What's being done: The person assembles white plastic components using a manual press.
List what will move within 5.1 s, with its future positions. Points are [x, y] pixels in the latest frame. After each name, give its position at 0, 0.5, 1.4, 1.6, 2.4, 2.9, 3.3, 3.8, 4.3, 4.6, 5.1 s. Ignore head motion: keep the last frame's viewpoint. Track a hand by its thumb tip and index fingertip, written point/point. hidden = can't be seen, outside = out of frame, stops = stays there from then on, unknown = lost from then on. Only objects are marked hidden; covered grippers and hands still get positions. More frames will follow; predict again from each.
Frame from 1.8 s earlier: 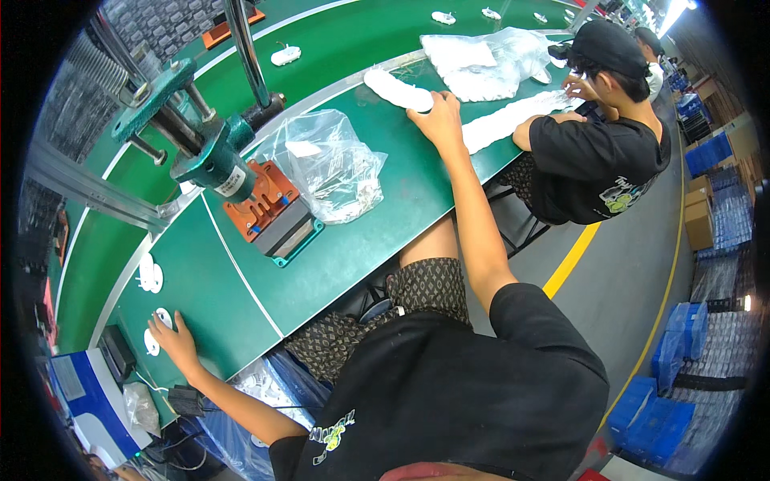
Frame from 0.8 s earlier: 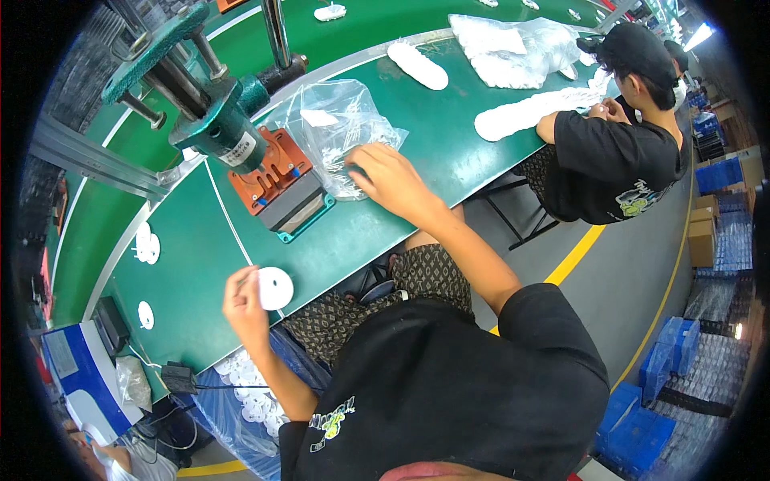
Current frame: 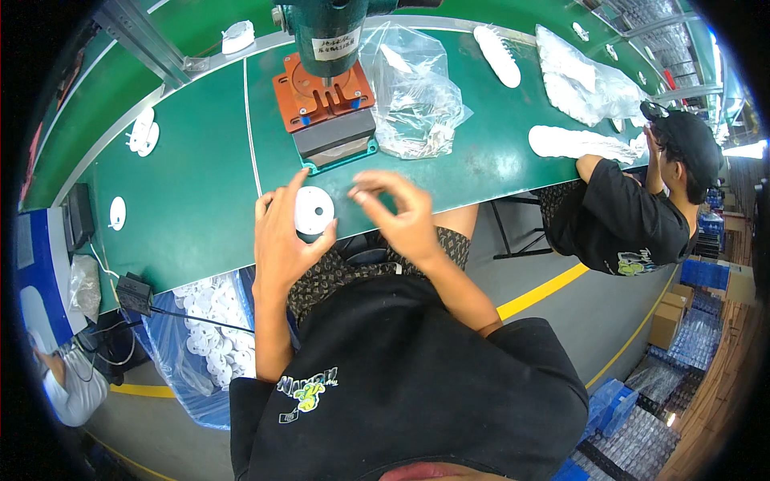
white plastic disc: [313, 210] [311, 210] [320, 94] [326, 78] [322, 82] [337, 183] [510, 84] stops
white plastic disc: [117, 213] [117, 213] [117, 213] [117, 213] [117, 213] [117, 213] [119, 205] [232, 205] [310, 183] [305, 186] [316, 198]
press lever with red knob: outside outside outside outside [522, 7] outside stops
left hand: [329, 223]/[307, 179] [324, 225]/[311, 182] [322, 131]/[315, 100] [351, 116]/[322, 77] [327, 105]/[313, 65] [293, 202]/[291, 179] [125, 197]/[109, 199] [204, 204]/[202, 190] [291, 193]/[280, 168] [326, 206]/[295, 164] [332, 213]/[320, 181]
right hand: [363, 192]/[363, 173] [342, 208]/[342, 195] [360, 199]/[358, 182] [397, 142]/[407, 118] [639, 138]/[650, 79] [343, 198]/[364, 142] [489, 88]/[518, 83] [443, 123]/[452, 117] [405, 123]/[405, 118] [409, 124]/[409, 118] [357, 200]/[355, 181]

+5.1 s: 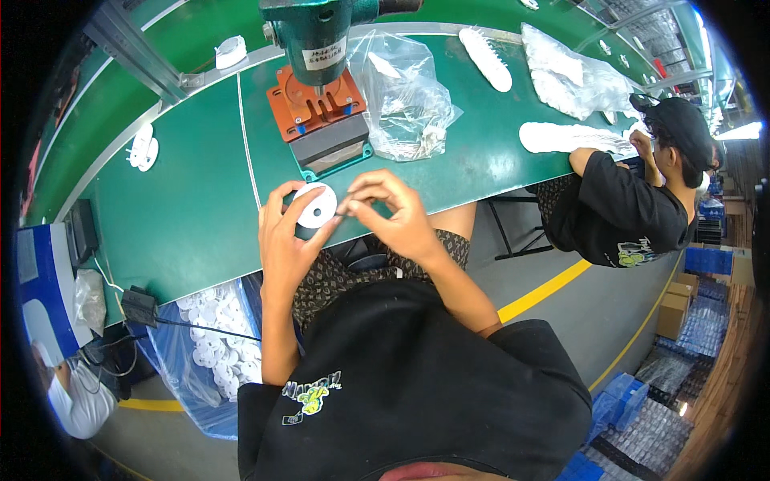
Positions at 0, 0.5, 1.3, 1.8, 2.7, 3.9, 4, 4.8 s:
white plastic disc: [314, 206] [314, 208] [324, 86] [325, 90] [362, 137] [507, 84] stops
white plastic disc: [141, 143] [141, 143] [141, 143] [141, 143] [141, 143] [283, 200] [288, 201] [326, 205]
press lever with red knob: outside outside outside [502, 61] outside outside outside hidden
left hand: [331, 219]/[317, 189] [328, 224]/[318, 193] [344, 118]/[317, 87] [326, 119]/[306, 87] [295, 166]/[315, 140] [258, 193]/[248, 178] [262, 195]/[250, 178] [337, 223]/[324, 203]
right hand: [354, 206]/[351, 187] [334, 221]/[333, 212] [428, 106]/[475, 73] [637, 205]/[570, 177] [357, 170]/[381, 137] [383, 131]/[389, 124] [387, 132]/[393, 125] [345, 213]/[336, 208]

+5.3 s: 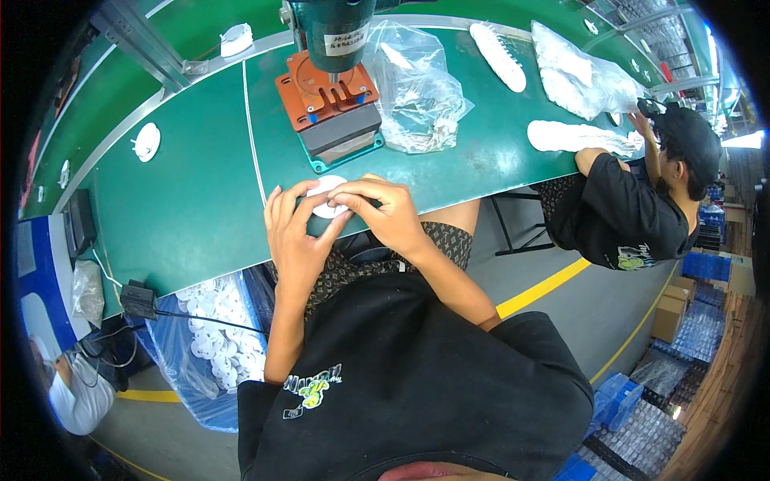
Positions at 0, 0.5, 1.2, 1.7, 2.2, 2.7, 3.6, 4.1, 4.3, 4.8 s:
white plastic disc: [328, 196] [330, 196] [332, 194] [331, 194] [335, 87] [334, 72] [332, 168] [517, 92] [515, 86] [522, 86]
left hand: [342, 214]/[326, 197] [333, 218]/[320, 196] [328, 217]/[320, 194] [326, 214]/[320, 191] [342, 117]/[322, 85] [348, 100]/[314, 56] [348, 177]/[330, 147] [150, 149]/[145, 146] [146, 158]/[138, 153] [147, 154]/[142, 153]
right hand: [341, 200]/[336, 195] [336, 217]/[332, 196] [343, 216]/[334, 196] [340, 227]/[329, 206] [381, 189]/[378, 168] unknown

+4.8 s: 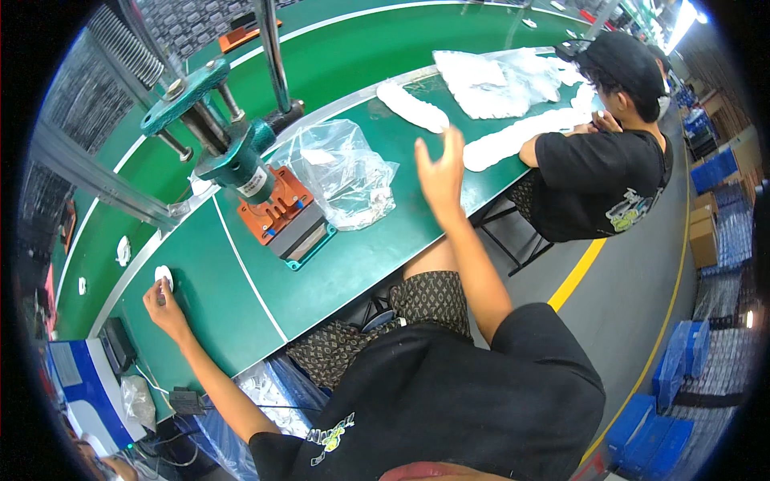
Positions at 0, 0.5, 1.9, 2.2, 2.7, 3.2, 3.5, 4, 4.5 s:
white plastic disc: [164, 279] [265, 283] [329, 280] [330, 279] [278, 191] [275, 189] [280, 188] [282, 186] [334, 263]
press lever with red knob: [272, 51] [272, 51] hidden hidden hidden [320, 79] [349, 160] [286, 78] [286, 78]
left hand: [164, 281]/[160, 280] [254, 300]/[258, 298] [342, 297]/[329, 283] [338, 298]/[326, 283] [293, 209]/[272, 194] [296, 208]/[267, 192] [289, 205]/[266, 184] [289, 205]/[268, 182] [344, 286]/[321, 263]
right hand: [420, 143]/[436, 124] [339, 200]/[340, 189] [341, 280]/[336, 273] [342, 296]/[333, 284] [348, 226]/[346, 201] [378, 3]/outside [477, 207]/[451, 225] [344, 206]/[343, 188] [326, 284]/[323, 235]

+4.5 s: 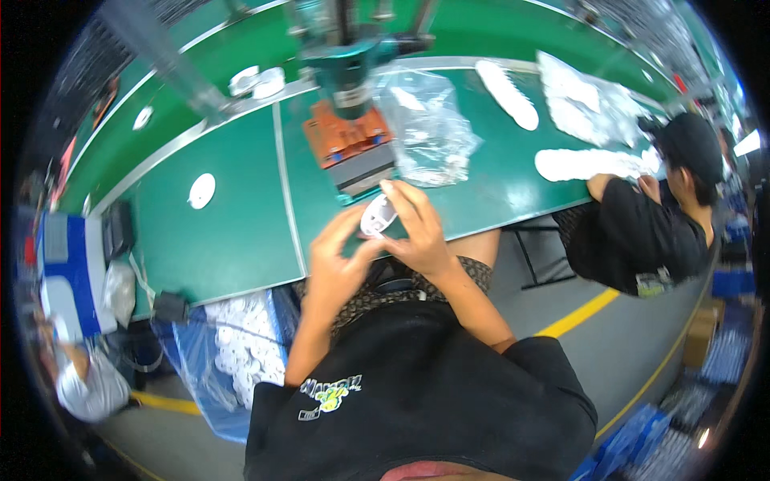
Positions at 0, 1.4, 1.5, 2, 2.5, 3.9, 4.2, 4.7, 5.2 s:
white plastic disc: [379, 214] [526, 122] stops
white plastic disc: [202, 190] [317, 224] [319, 222] [329, 226] [339, 232] [357, 186] [361, 137] [341, 121] [340, 118]
press lever with red knob: [425, 14] [425, 14] [425, 14] hidden hidden hidden hidden [417, 4] [492, 69]
left hand: [384, 241]/[367, 210] [287, 216]/[274, 205] [308, 242]/[298, 209] [340, 241]/[319, 232] [355, 249]/[338, 225] [356, 214]/[355, 195] [370, 163]/[357, 129] [359, 144]/[326, 118] [342, 137]/[326, 103]
right hand: [364, 233]/[383, 181] [417, 144]/[418, 137] [417, 143]/[418, 136] [425, 163]/[425, 153] [444, 153]/[449, 145] [416, 224]/[418, 208] [424, 188]/[428, 170] outside [593, 102]/[544, 78]

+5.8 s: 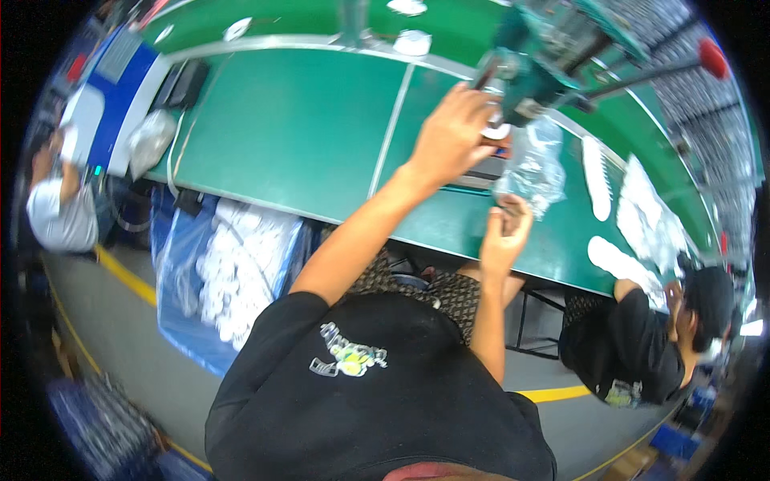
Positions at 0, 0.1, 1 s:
white plastic disc: [496, 126] [490, 136] [613, 220]
left hand: [489, 148]/[493, 111] [487, 157]/[492, 119] [159, 179]/[153, 172]
right hand: [492, 207]/[508, 196] [486, 207]/[506, 197] [606, 217]/[631, 214]

